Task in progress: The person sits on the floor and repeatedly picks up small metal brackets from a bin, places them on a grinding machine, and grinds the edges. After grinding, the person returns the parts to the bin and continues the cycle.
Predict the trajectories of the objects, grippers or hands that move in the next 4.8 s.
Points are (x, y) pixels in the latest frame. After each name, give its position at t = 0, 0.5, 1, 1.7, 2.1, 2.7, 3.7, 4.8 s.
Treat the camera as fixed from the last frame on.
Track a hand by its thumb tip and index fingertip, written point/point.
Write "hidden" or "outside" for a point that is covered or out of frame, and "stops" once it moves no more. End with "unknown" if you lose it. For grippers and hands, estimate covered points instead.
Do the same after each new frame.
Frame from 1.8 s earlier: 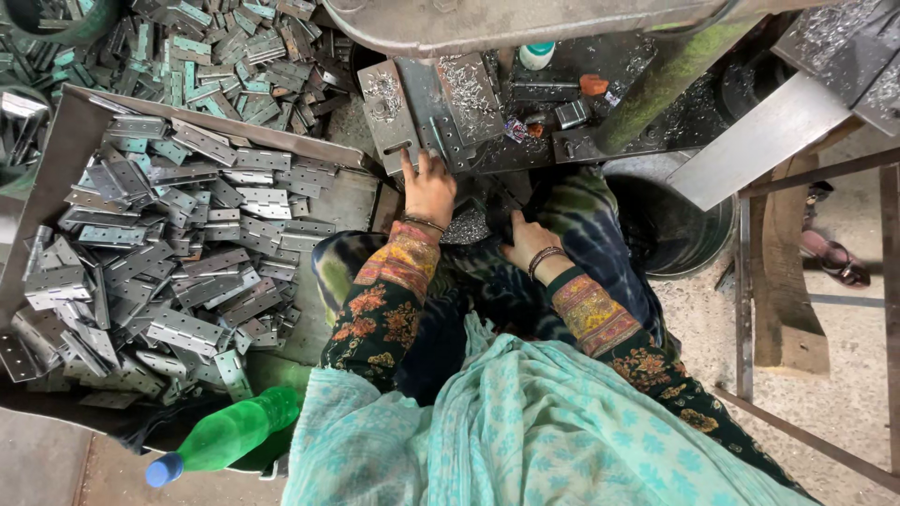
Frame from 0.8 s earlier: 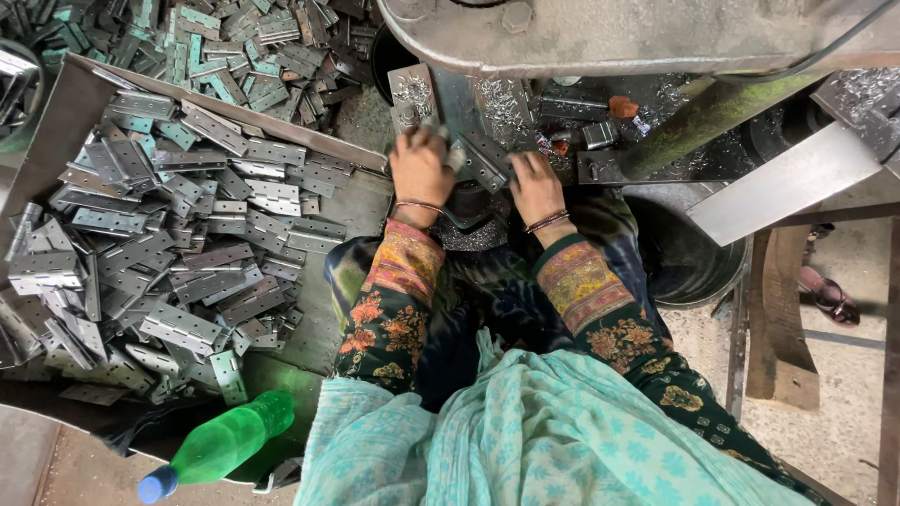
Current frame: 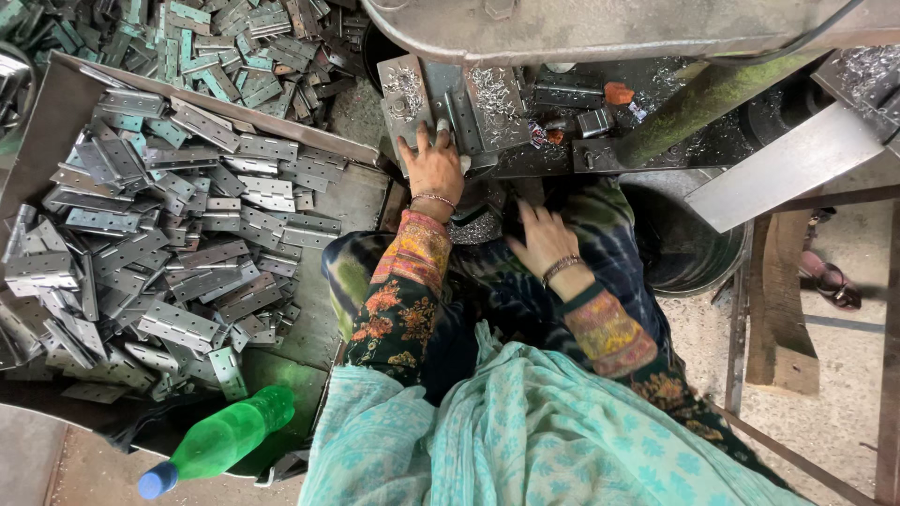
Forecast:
steel hinge with holes: (456, 124) (456, 122) (453, 97) (449, 91) (450, 90) (443, 73) stops
black machine lever handle: (513, 221) (519, 248) (520, 247) (520, 248) (522, 246) (526, 239) stops
left hand: (459, 159)/(448, 150) (451, 149)/(449, 137) (445, 141)/(445, 126) (451, 137)/(446, 128) (452, 128)/(447, 121) (425, 127)/(417, 106) (334, 280)/(312, 274) (355, 245)/(322, 226)
right hand: (513, 242)/(525, 200) (517, 267)/(531, 227) (512, 263)/(532, 228) (517, 265)/(533, 227) (524, 267)/(537, 227) (523, 255)/(534, 217) stops

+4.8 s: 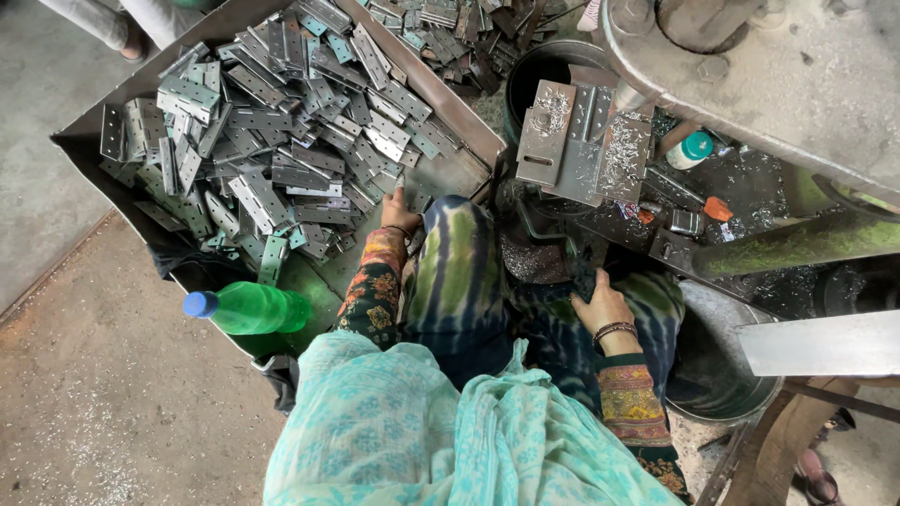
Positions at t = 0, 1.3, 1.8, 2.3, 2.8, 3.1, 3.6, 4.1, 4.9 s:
steel hinge with holes: (413, 198) (440, 185) (435, 198) (494, 150) (576, 166) (579, 160) (580, 154) (584, 130) (586, 125)
black machine lever handle: (584, 280) (581, 277) (581, 275) (580, 276) (581, 273) (580, 275) (566, 291) stops
left hand: (426, 212)/(407, 181) (436, 194)/(430, 165) (426, 190)/(418, 157) (484, 137)/(485, 99) (573, 201)/(563, 177) (581, 186)/(563, 171) (574, 184)/(563, 167) (567, 170)/(566, 156) (565, 164)/(565, 148)
right hand: (573, 297)/(602, 268) (570, 291)/(598, 262) (569, 288)/(596, 260) (571, 296)/(602, 266) (572, 297)/(602, 263) (572, 299)/(602, 268) (556, 303)/(586, 278) stops

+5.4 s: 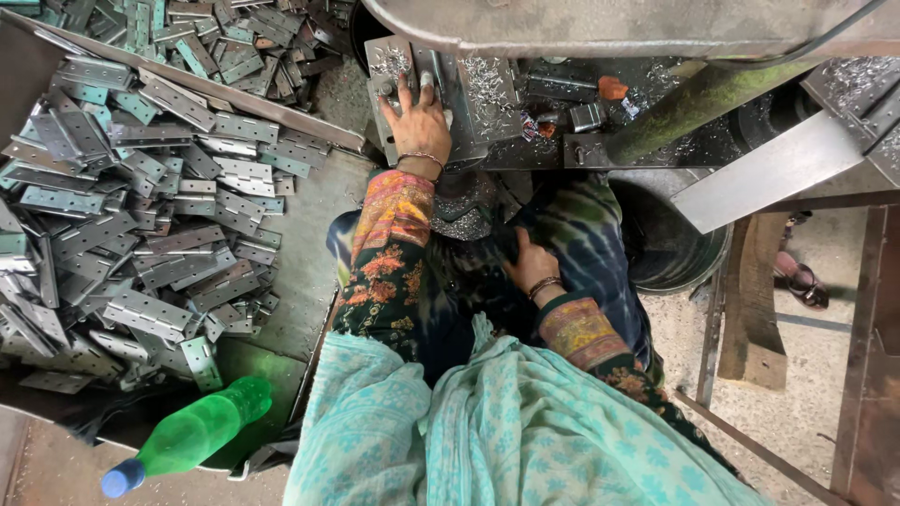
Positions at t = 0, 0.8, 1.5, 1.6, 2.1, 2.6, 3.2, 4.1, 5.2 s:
steel hinge with holes: (443, 82) (447, 128) (474, 141) (485, 137) (453, 136) (447, 113) (441, 97) (446, 96) (444, 70)
black machine lever handle: (506, 245) (498, 224) hidden hidden hidden (502, 214) (506, 241) (510, 237) (513, 233)
left hand: (444, 113)/(434, 95) (442, 171)/(437, 163) (452, 154)/(446, 142) (462, 150)/(458, 138) (453, 153)/(438, 123) (458, 149)/(439, 134) (453, 138)/(439, 132) (451, 138)/(442, 134) (449, 132)/(444, 125)
right hand: (503, 261)/(521, 225) (499, 253)/(517, 212) (500, 190)/(512, 162) (504, 168)/(516, 144) (477, 171)/(471, 146) (499, 222)/(500, 193) (505, 260)/(518, 222) (510, 258)/(524, 220) (512, 255)/(529, 218)

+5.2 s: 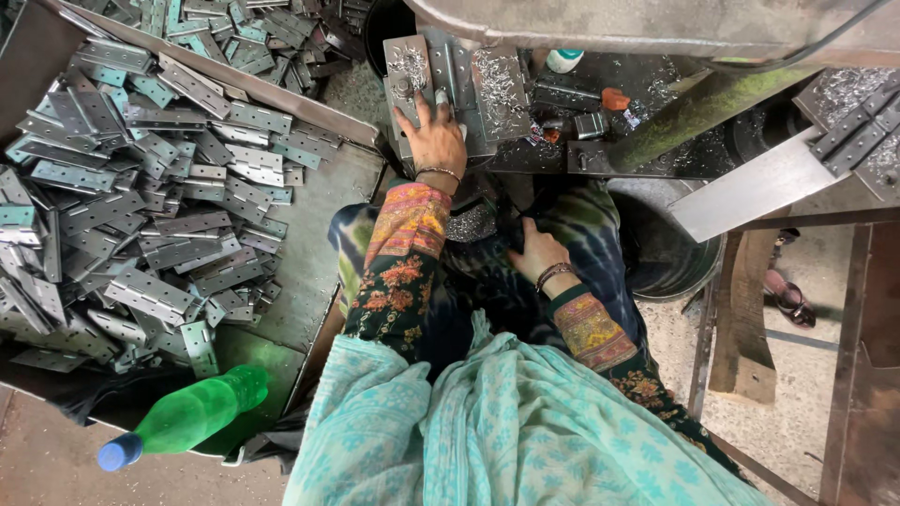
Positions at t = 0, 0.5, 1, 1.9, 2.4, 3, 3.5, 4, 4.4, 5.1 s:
steel hinge with holes: (453, 73) (454, 72) (453, 66) (435, 52) stops
steel hinge with holes: hidden hidden hidden hidden hidden hidden (299, 198) (316, 234) (313, 237) (382, 133)
teal and silver hinge: hidden hidden hidden hidden hidden (317, 148) (331, 191) stops
left hand: (455, 132)/(450, 125) (462, 130)/(451, 113) (456, 122)/(452, 107) (300, 223)/(287, 213) (298, 134)/(273, 113) (310, 153)/(291, 129) (339, 234)/(324, 213) (327, 254)/(304, 242) (320, 256)/(290, 246) (381, 168)/(381, 129)
right hand: (511, 256)/(528, 221) (507, 258)/(525, 223) (506, 260)/(525, 226) (497, 244)/(517, 205) (495, 242)/(512, 205) (495, 242)/(513, 202) (502, 240)/(521, 201) (505, 243)/(523, 204) (496, 248)/(515, 210) (498, 245)/(517, 208)

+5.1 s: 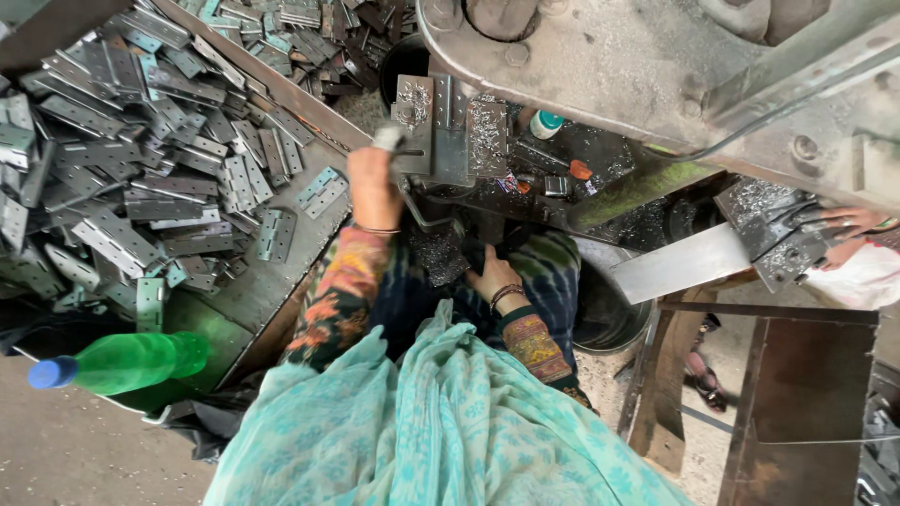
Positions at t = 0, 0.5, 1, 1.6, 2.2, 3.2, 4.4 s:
steel hinge with holes: (395, 148) (450, 149) (446, 137) (450, 128) (452, 128) (448, 116) (452, 102)
left hand: (385, 177)/(396, 143) (460, 191)/(459, 168) (442, 174)/(440, 158) (444, 164)/(445, 146) (443, 168)/(444, 149) (439, 151)/(442, 137) (444, 133)/(445, 117)

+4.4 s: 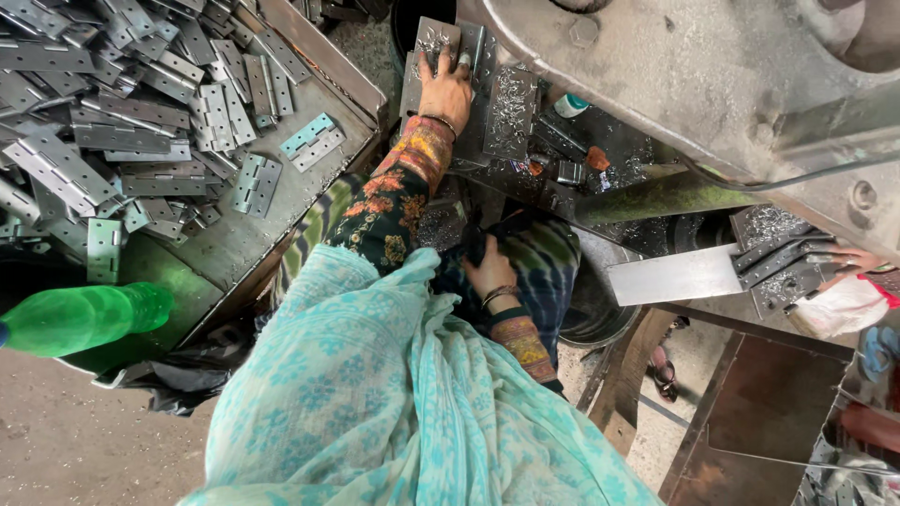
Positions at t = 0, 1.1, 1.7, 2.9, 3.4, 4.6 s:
steel hinge with holes: (477, 56) (483, 52) (470, 125) (484, 133) (469, 117) (471, 83)
black machine lever handle: (474, 247) (470, 251) (479, 235) hidden (473, 201) (471, 248)
left hand: (463, 93)/(467, 73) (465, 105)/(468, 90) (454, 164)/(455, 144) (438, 120)/(429, 89) (462, 152)/(452, 141) (453, 131)/(459, 104)
right hand: (464, 259)/(488, 234) (461, 262)/(486, 238) (469, 254)/(497, 224) (501, 159)/(509, 141) (471, 209)/(483, 174) (461, 263)/(484, 232)

